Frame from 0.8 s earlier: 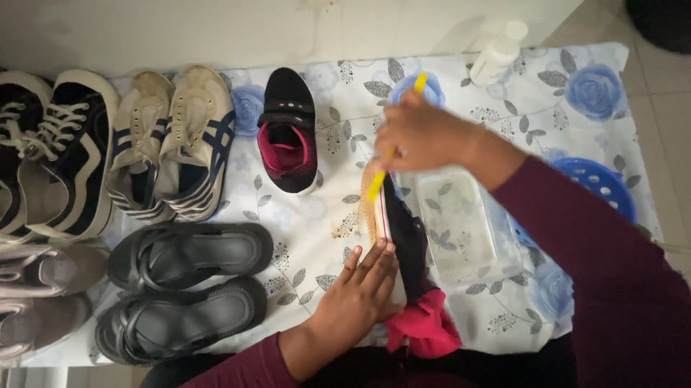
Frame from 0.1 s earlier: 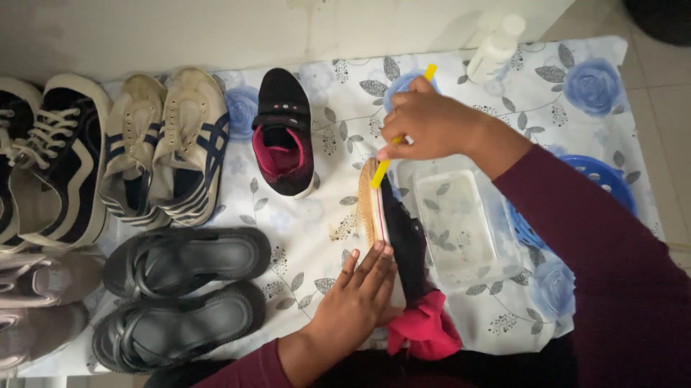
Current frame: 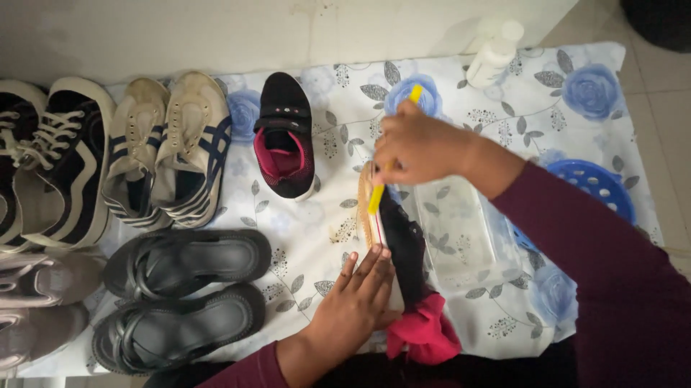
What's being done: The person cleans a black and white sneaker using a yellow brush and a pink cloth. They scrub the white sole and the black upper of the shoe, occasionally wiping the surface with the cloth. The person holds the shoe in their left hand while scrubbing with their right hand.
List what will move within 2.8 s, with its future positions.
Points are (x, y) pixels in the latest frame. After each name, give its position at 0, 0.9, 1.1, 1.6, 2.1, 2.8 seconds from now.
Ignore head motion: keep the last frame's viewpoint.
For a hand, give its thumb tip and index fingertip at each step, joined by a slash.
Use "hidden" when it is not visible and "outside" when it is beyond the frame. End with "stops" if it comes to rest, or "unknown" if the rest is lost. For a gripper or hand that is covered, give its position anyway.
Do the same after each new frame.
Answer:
yellow toothbrush: (394, 150) (411, 131) (405, 136) (408, 144) (400, 137) (399, 160)
right hand: (376, 186)/(398, 179) (387, 161)/(420, 155) (382, 165)/(414, 162) (387, 178)/(416, 168) (375, 170)/(409, 164) (378, 192)/(408, 180)

